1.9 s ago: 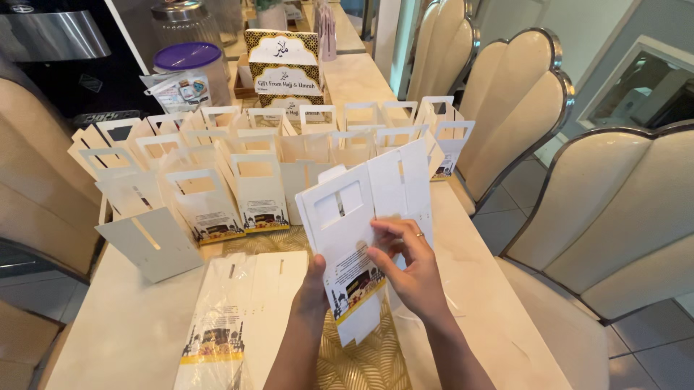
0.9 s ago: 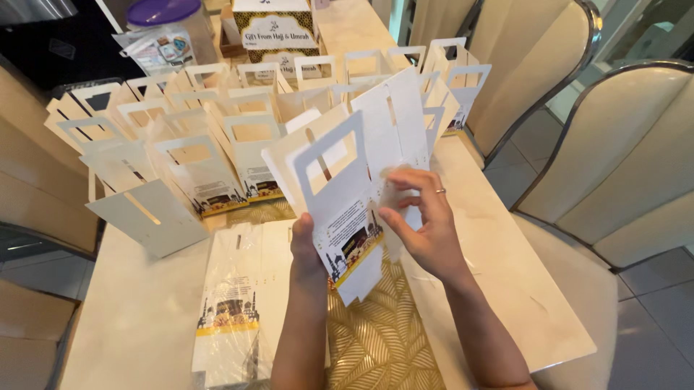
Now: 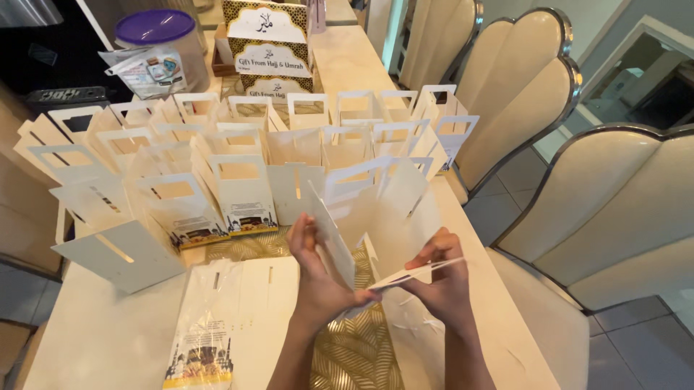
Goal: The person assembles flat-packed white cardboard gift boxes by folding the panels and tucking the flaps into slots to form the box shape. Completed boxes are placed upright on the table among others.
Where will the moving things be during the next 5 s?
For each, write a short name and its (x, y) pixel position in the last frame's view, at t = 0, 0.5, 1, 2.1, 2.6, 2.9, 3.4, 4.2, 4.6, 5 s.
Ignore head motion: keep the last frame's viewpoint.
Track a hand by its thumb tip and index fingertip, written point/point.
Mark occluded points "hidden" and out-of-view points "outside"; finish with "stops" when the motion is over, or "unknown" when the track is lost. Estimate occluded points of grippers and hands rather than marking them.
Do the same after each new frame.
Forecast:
white cardboard gift box with handle: (380, 233) (345, 253) (398, 219) (360, 235) (349, 228) (365, 248) (393, 227) (376, 243) (398, 257) (409, 309)
left hand: (381, 296)/(300, 215) (345, 269)/(259, 237) (328, 240)/(334, 229) (336, 253)/(315, 212) (301, 231)/(332, 214) (303, 231)/(345, 216) (389, 297)/(322, 221) (384, 295)/(307, 215) (387, 304)/(322, 216) (403, 319)/(338, 223)
right hand: (395, 276)/(424, 253) (402, 269)/(405, 248) (479, 241)/(455, 238) (428, 256)/(412, 232) (411, 273)/(413, 241) (443, 264)/(435, 271) (499, 246)/(483, 234) (430, 287)/(470, 272) (439, 266)/(462, 237) (459, 245)/(473, 241)

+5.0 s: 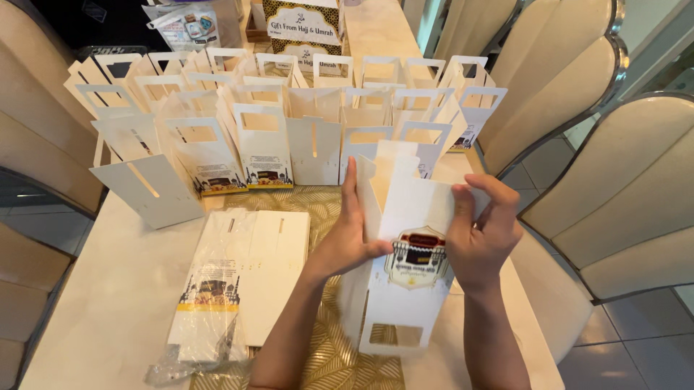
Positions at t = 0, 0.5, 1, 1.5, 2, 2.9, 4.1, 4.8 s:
white cardboard gift box with handle: (403, 244) (422, 218) (414, 187) (405, 176) (404, 178) (408, 198) (417, 205) (404, 194)
left hand: (397, 253)/(347, 160) (400, 256)/(358, 160) (399, 251)/(336, 167) (396, 244)/(324, 160) (392, 247)/(318, 160) (390, 265)/(336, 164) (405, 258)/(416, 210) (399, 240)/(371, 173)
right hand: (461, 187)/(475, 182) (466, 192)/(487, 191) (444, 192)/(434, 189) (398, 220)/(390, 209) (402, 223)/(406, 220) (401, 255)/(398, 212) (433, 166)/(428, 160) (458, 203)/(451, 195)

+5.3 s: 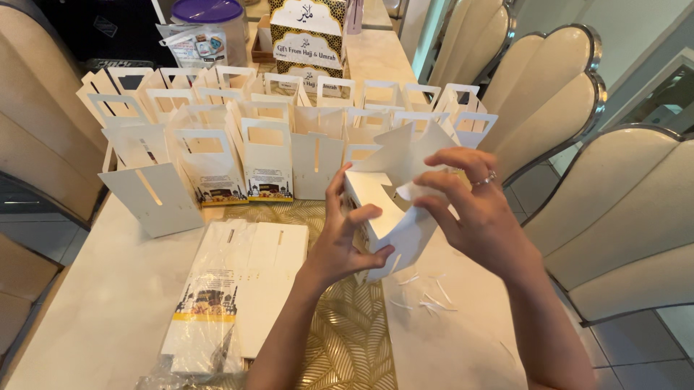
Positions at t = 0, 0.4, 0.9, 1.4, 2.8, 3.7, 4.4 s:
white cardboard gift box with handle: (399, 206) (394, 212) (390, 210) (392, 208) (403, 218) (398, 215) (393, 248)
left hand: (392, 252)/(378, 208) (391, 245)/(376, 202) (391, 244)/(377, 205) (391, 247)/(378, 209) (405, 272)/(401, 227) (400, 264)/(399, 226) (347, 240)/(362, 192)
right hand: (426, 201)/(427, 186) (392, 222)/(389, 218) (387, 228)/(389, 224) (403, 222)/(404, 223) (405, 220)/(412, 188) (424, 212)/(415, 200) (460, 226)/(417, 171)

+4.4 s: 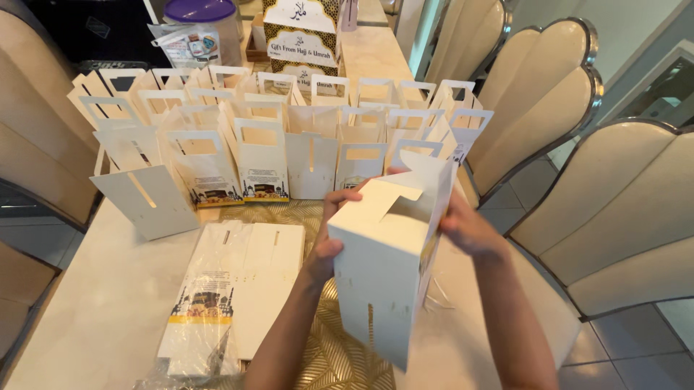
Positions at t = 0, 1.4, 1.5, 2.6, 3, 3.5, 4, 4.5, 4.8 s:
white cardboard gift box with handle: (388, 249) (376, 267) (376, 268) (379, 268) (386, 274) (388, 277) (384, 256) (395, 237) (396, 237)
left hand: (342, 243)/(357, 193) (330, 238)/(359, 203) (333, 233)/(366, 214) (330, 227)/(364, 218) (326, 234)/(367, 213) (326, 243)/(374, 218) (348, 272)/(363, 207) (386, 304)/(382, 228) (391, 300)/(381, 229)
right hand: (455, 227)/(413, 171) (390, 262)/(392, 242) (391, 259)/(387, 242) (403, 248)/(403, 255) (416, 253)/(421, 244) (442, 239)/(446, 243) (436, 235)/(441, 232) (426, 251)/(425, 221) (436, 239)/(431, 230)

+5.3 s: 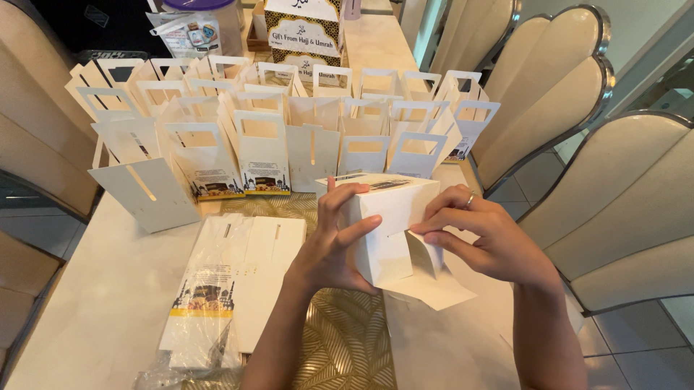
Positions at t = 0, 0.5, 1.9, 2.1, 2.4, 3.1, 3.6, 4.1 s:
white cardboard gift box with handle: (395, 231) (392, 221) (397, 219) (400, 221) (397, 218) (407, 235) (412, 241) (417, 239)
left hand: (388, 289)/(375, 219) (387, 278)/(359, 198) (400, 257)/(389, 210) (398, 261)/(390, 213) (402, 258)/(391, 213) (391, 260)/(386, 214) (396, 267)/(389, 215) (396, 298)/(406, 223)
right hand: (427, 242)/(419, 231) (431, 254)/(433, 225) (401, 238)/(403, 237) (397, 244)/(398, 245) (409, 239)/(420, 236) (437, 242)/(456, 242) (441, 241)/(456, 245) (436, 233)/(428, 216)

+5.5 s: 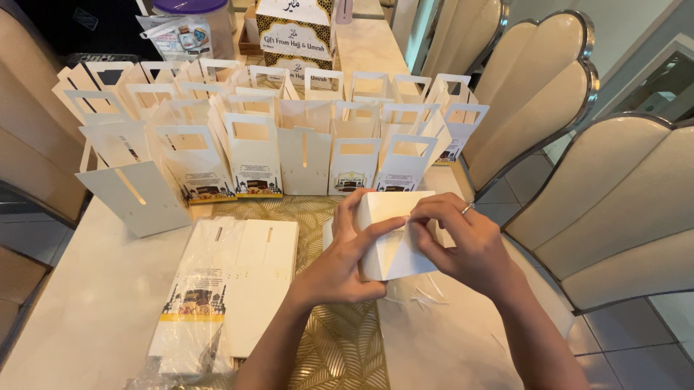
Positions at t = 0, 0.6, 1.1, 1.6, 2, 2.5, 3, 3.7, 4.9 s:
white cardboard gift box with handle: (393, 235) (367, 228) (362, 222) (386, 211) (385, 212) (382, 203) (376, 195) (373, 194) (394, 215)
left hand: (384, 289)/(402, 222) (387, 288)/(403, 223) (383, 284)/(403, 227) (374, 273)/(352, 189) (378, 272)/(375, 206) (381, 264)/(385, 217) (380, 261)/(392, 223) (383, 261)/(387, 224) (388, 287)/(387, 235)
right hand: (416, 227)/(421, 216) (412, 221)/(417, 217) (439, 216)/(448, 212) (412, 287)/(407, 283) (455, 241)/(460, 215) (428, 228)/(437, 212) (416, 223)/(430, 208) (418, 223)/(424, 211) (444, 229)/(458, 169)

